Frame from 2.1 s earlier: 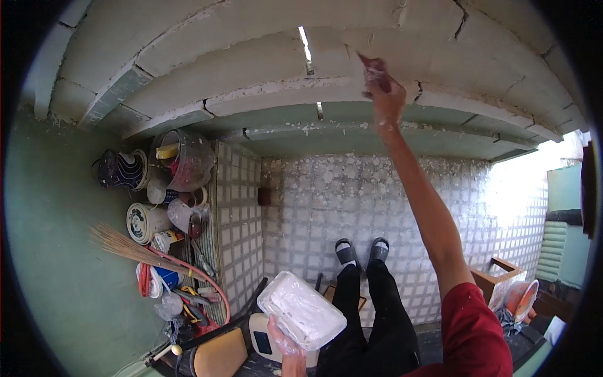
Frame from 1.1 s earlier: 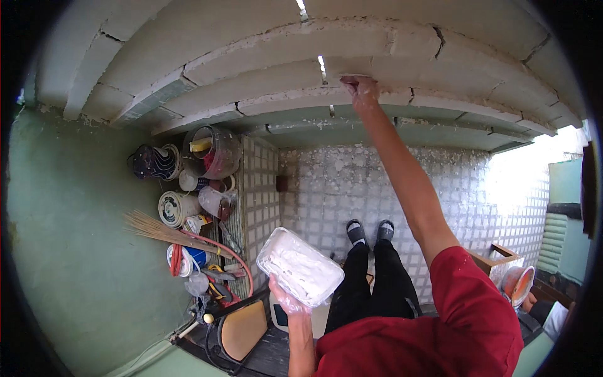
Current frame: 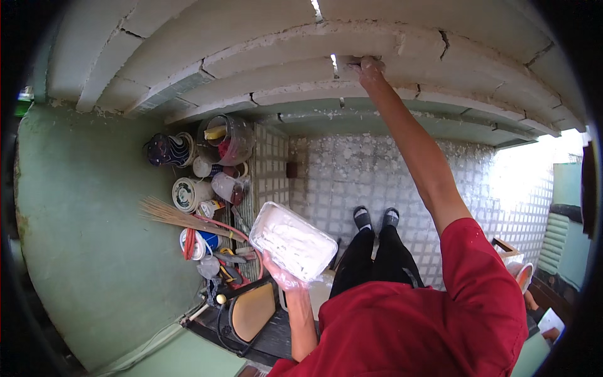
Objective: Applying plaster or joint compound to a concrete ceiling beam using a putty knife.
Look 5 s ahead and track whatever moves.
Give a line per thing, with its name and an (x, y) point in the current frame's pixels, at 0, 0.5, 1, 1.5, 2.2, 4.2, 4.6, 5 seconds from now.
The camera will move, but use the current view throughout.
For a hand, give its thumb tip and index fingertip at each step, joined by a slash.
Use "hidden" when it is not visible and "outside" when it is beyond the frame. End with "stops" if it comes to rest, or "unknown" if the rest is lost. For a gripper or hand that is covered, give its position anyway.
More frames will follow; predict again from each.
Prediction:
white plastic tray of plaster: (293, 242) (291, 241) (301, 254) (281, 240) (267, 242) (262, 240) stops
red putty knife: (362, 63) (388, 80) (363, 69) (377, 87) (366, 88) (351, 79) (354, 80) (385, 84)
left hand: (261, 254)/(272, 233) (259, 253)/(271, 230) (273, 264)/(281, 240) (250, 251)/(261, 227) (236, 252)/(248, 228) (231, 253)/(240, 228) (234, 249)/(243, 224) (233, 254)/(241, 229)
right hand: (353, 63)/(359, 60) (384, 86)/(386, 81) (357, 77)/(360, 68) (371, 96)/(377, 80) (366, 96)/(368, 79) (341, 79)/(347, 74) (349, 78)/(351, 76) (373, 87)/(376, 83)

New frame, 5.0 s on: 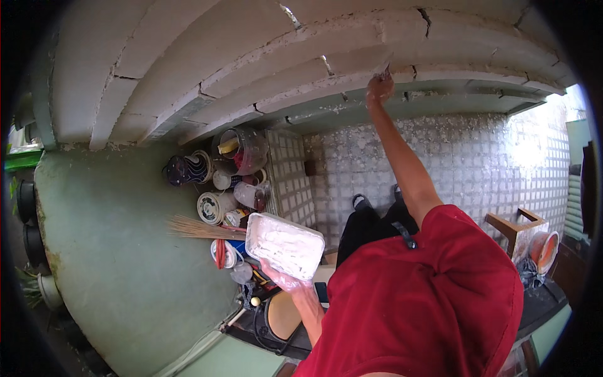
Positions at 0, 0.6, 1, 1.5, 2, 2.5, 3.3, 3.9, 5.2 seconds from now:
white plastic tray of plaster: (285, 247) (284, 249) (277, 257) (270, 253) (265, 248) (263, 243) (259, 241) hidden (232, 202)
red putty knife: (383, 71) (357, 78) (331, 72) (339, 69) (363, 64) (359, 92) (430, 62) (372, 60) (305, 70)
left hand: (260, 259)/(265, 235) (259, 262)/(263, 237) (254, 270)/(259, 246) (246, 266)/(250, 245) (242, 260)/(248, 239) (240, 256)/(247, 233) (236, 249)/(245, 228) unknown
right hand: (372, 77)/(374, 71) (353, 84)/(355, 70) (331, 85)/(333, 71) (337, 80)/(340, 65) (359, 70)/(363, 59) (353, 92)/(357, 78) (430, 62)/(431, 55) (373, 73)/(369, 52) (302, 68)/(300, 70)

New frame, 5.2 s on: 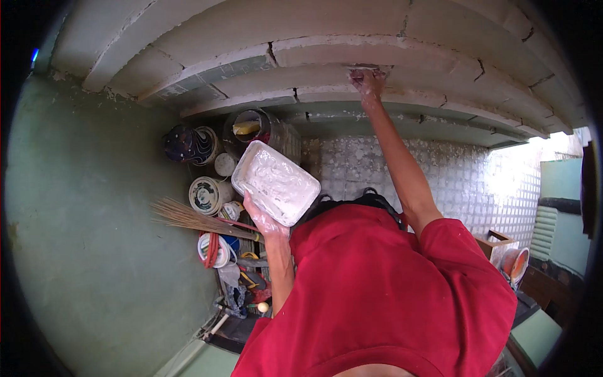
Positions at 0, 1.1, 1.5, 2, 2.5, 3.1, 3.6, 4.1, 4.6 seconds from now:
white plastic tray of plaster: (275, 184) (261, 200) (256, 206) (253, 212) (254, 207) (254, 204) (253, 205) (267, 181) (292, 165)
red putty knife: (364, 71) (358, 83) (357, 91) (343, 69) (367, 87) (334, 79) (351, 72) (335, 103) (300, 160)
right hand: (362, 68)/(358, 69) (356, 84)/(360, 80) (351, 82)/(352, 79) (343, 69)/(344, 65) (359, 84)/(365, 80) (335, 88)/(336, 79) (341, 84)/(346, 82) (340, 111)/(340, 107) (308, 170)/(309, 154)

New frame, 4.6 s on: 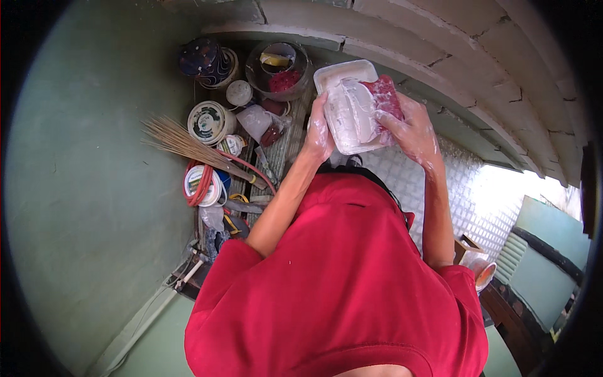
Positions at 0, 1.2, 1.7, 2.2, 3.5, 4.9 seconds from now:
white plastic tray of plaster: (351, 106) (352, 101) (359, 104) (367, 101) (375, 113) (381, 114)
red putty knife: (375, 102) (367, 102) (368, 99) (373, 99) (388, 111) (429, 119)
left hand: (322, 93)/(349, 89) (327, 84)/(345, 86) (332, 82)/(354, 86) (343, 82)/(361, 87) (354, 93)/(365, 99) (361, 104)/(372, 100)
right hand: (385, 114)/(384, 99) (371, 114)/(374, 112) (372, 113)/(372, 112) (372, 113)/(370, 112) (388, 124)/(389, 123) (426, 132)/(424, 119)

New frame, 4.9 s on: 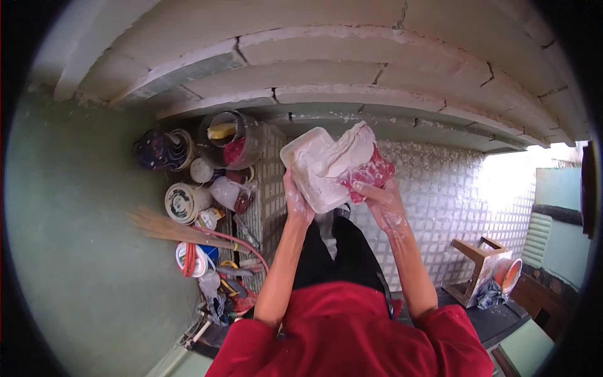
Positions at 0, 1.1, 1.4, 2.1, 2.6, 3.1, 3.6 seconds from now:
white plastic tray of plaster: (317, 170) (294, 190) (286, 198) (270, 216) (261, 215) (258, 215) hidden
red putty knife: (363, 164) (353, 69) (357, 98) (328, 81) (331, 74) (329, 89) (334, 97)
left hand: (288, 168)/(306, 156) (267, 191)/(281, 182) unknown
right hand: (359, 183)/(358, 165) (344, 70)/(347, 63) (353, 104)/(354, 95) (326, 86)/(337, 74) (328, 76)/(336, 66) (329, 96)/(337, 84) (333, 98)/(339, 94)

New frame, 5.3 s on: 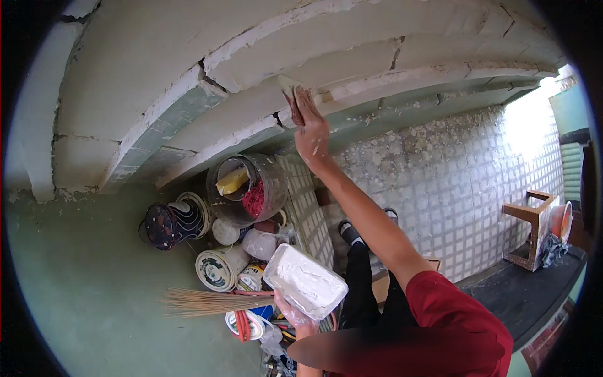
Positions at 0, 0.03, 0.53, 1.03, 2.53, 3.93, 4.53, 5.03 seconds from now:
white plastic tray of plaster: (305, 283) (306, 282) (295, 290) (298, 288) (291, 286) (291, 282) (290, 284) (288, 287)
red putty knife: (293, 98) (297, 99) (296, 101) (318, 84) (290, 90) (378, 82) (261, 126) (302, 88)
left hand: (273, 291)/(285, 271) (273, 291)/(284, 271) (265, 300)/(276, 281) (268, 296)/(279, 278) (261, 295)/(274, 276) (261, 289)/(274, 271) (258, 292)/(271, 273) (258, 294)/(269, 277)
right hand: (305, 104)/(305, 85) (305, 107)/(304, 88) (297, 107)/(300, 90) (316, 92)/(316, 74) (290, 95)/(289, 74) (376, 88)/(380, 74) (271, 131)/(265, 118) (316, 94)/(297, 82)

